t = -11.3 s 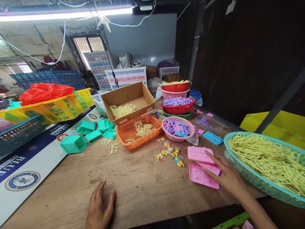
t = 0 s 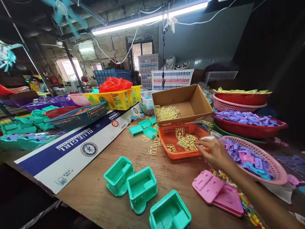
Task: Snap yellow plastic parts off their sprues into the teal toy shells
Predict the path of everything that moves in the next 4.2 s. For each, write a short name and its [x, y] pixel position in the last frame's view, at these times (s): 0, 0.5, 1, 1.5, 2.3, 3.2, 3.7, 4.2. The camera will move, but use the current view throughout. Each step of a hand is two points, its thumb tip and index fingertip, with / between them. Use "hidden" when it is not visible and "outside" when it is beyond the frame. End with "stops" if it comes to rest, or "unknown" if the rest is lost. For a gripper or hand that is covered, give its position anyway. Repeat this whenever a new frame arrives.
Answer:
yellow sprue with toy dishes: hidden [184, 142] [178, 142] [169, 142] [121, 157] [140, 157] [142, 162] [126, 167]
yellow sprue with small parts: [152, 149] [152, 149] [152, 149] [152, 150] [150, 152] [147, 150] [143, 160] [128, 166]
right hand: [195, 146]/[192, 146] [180, 144]/[180, 142] unknown

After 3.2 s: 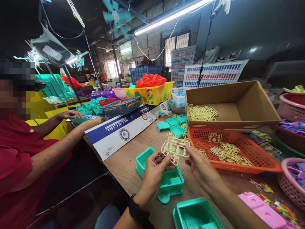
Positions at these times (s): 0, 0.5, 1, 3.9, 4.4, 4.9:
yellow sprue with toy dishes: [171, 152] [172, 157] [156, 157] [200, 201] [192, 201] [198, 192]
yellow sprue with small parts: [179, 147] [173, 155] [157, 156] [200, 201] [192, 201] [198, 192]
pale yellow sprue frame: hidden hidden hidden [268, 210] [200, 185] [199, 190]
left hand: [176, 156]/[169, 155] [176, 160]/[169, 155] [161, 158]/[153, 156] [213, 206]/[193, 195] [201, 208]/[186, 201] [195, 204]/[184, 192]
right hand: [184, 144]/[179, 146] [180, 156]/[172, 153] [221, 138]/[217, 140] [293, 221]/[275, 210] [211, 183]/[203, 187] [202, 201]/[196, 189]

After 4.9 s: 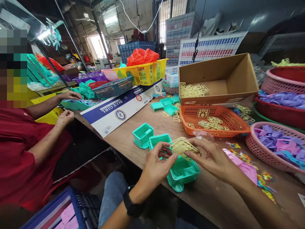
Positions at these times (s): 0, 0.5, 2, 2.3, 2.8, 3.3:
yellow sprue with toy dishes: [183, 148] [178, 163] [179, 164] [179, 164] hidden hidden
yellow sprue with small parts: [183, 148] [178, 163] [179, 164] [179, 164] hidden hidden
pale yellow sprue frame: [183, 146] [178, 163] [179, 164] [179, 164] hidden hidden
left hand: [179, 154]/[172, 149] [169, 161]/[174, 156] [174, 142]/[180, 141] [175, 136]/[181, 135] [166, 122]/[168, 121] [167, 122]/[162, 115]
right hand: [185, 152]/[182, 147] [186, 164]/[174, 163] unknown

